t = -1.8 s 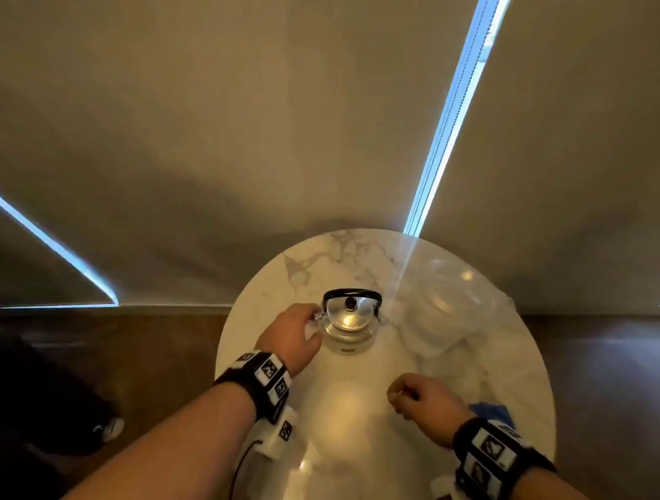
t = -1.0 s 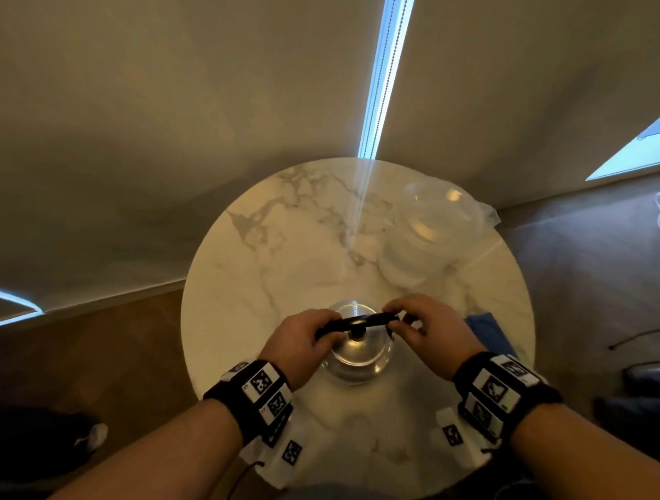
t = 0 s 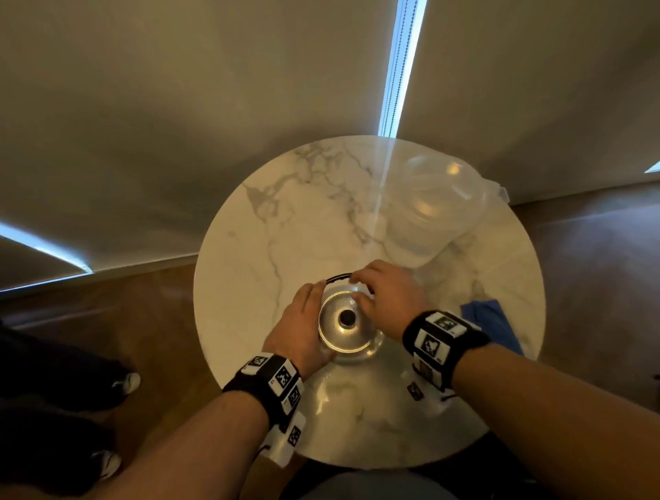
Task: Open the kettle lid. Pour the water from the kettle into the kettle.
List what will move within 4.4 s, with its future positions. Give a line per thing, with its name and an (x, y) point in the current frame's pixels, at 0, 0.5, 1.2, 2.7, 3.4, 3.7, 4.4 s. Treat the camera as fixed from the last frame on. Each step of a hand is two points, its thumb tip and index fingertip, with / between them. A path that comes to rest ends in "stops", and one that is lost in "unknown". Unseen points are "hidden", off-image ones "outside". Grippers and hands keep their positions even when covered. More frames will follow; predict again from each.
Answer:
round metal kettle lid with black knob: (348, 320) (342, 313) (345, 309) (410, 369) stops
translucent plastic pitcher: (436, 208) (436, 208) (436, 208) (433, 209) (464, 235) (470, 260) (446, 370)
left hand: (343, 344)/(321, 279) (340, 341)/(320, 276) (356, 353)/(321, 283) (343, 341)/(324, 291) (376, 329)/(365, 293) (401, 281)/(389, 266) (377, 347)/(390, 335)
right hand: (353, 294)/(349, 281) (344, 320)/(342, 314) (354, 319)/(349, 311) (467, 180)/(480, 182) (497, 235)/(475, 266) (528, 268)/(508, 294) (510, 369)/(488, 381)

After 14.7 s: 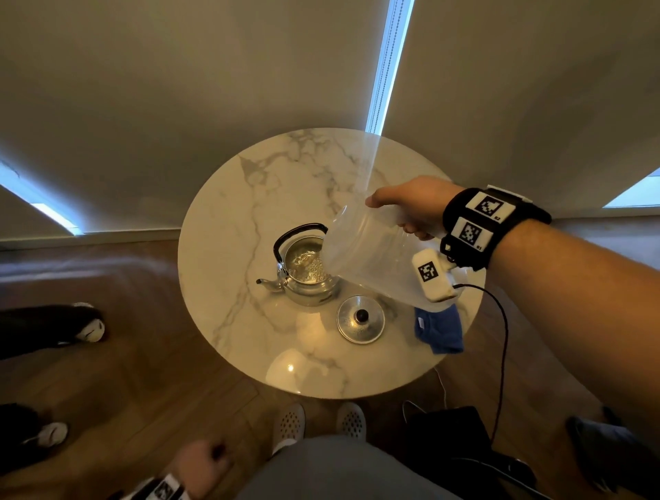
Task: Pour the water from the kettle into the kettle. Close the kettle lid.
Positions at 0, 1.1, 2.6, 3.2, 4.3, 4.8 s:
small metal kettle with black handle: (307, 268) (307, 268) (307, 268) (299, 257) (301, 254) (316, 254)
round metal kettle lid with black knob: (361, 319) (361, 319) (353, 318) (306, 255) stops
blue cloth: (438, 328) (438, 328) (438, 328) (438, 328) (438, 328) (429, 308)

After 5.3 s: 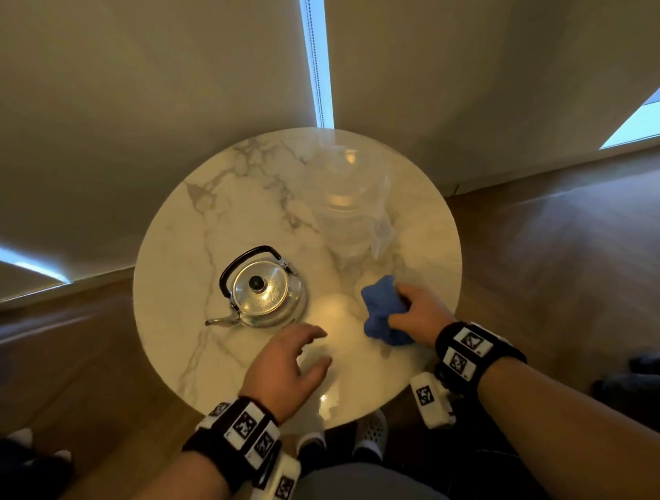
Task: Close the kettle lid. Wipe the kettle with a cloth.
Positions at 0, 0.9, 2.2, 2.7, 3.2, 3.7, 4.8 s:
blue cloth: (385, 310) (237, 337) (275, 294) (276, 279) (268, 281) (250, 278) (288, 289)
left hand: (329, 358)/(328, 335) (226, 292)/(234, 294) (250, 316)/(241, 279) (246, 311)/(239, 280) (251, 318)/(239, 288) (239, 304)/(237, 291) (250, 317)/(241, 286)
right hand: (393, 321)/(393, 309) (242, 344)/(232, 322) (284, 321)/(271, 280) (274, 296)/(266, 265) (264, 280)/(250, 276) (231, 303)/(232, 276) (287, 325)/(275, 275)

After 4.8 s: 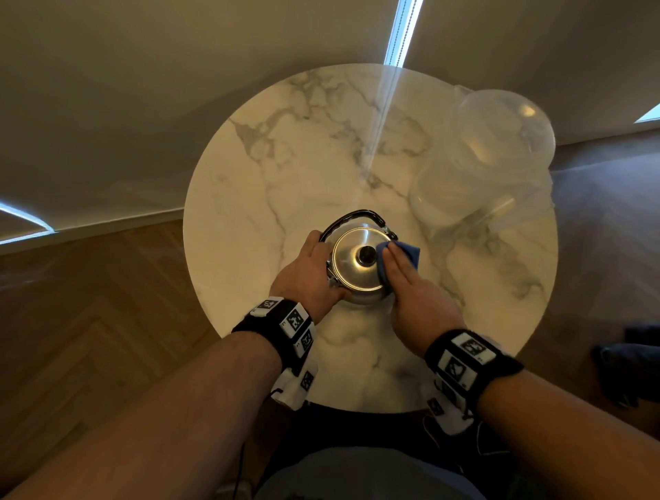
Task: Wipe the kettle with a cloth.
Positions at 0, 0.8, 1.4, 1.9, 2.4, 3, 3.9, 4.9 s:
small metal kettle with black handle: (362, 260) (369, 261) (385, 266) (374, 266) (372, 264) (372, 265) (374, 267) (384, 271)
blue cloth: (398, 262) (407, 315) (401, 268) (399, 282) (344, 305) (346, 338) (401, 289) (439, 306)
left hand: (352, 292)/(335, 255) (354, 277)/(334, 224) (365, 251)/(365, 241) (356, 242)/(358, 234) (355, 241)/(358, 233) (354, 241)/(356, 231) (354, 243)/(357, 233) (374, 247)/(380, 236)
right hand: (401, 303)/(387, 245) (424, 295)/(416, 262) (406, 272)/(404, 241) (408, 276)/(406, 243) (346, 325)/(346, 302) (360, 328)/(362, 314) (412, 258)/(403, 244) (435, 286)/(426, 287)

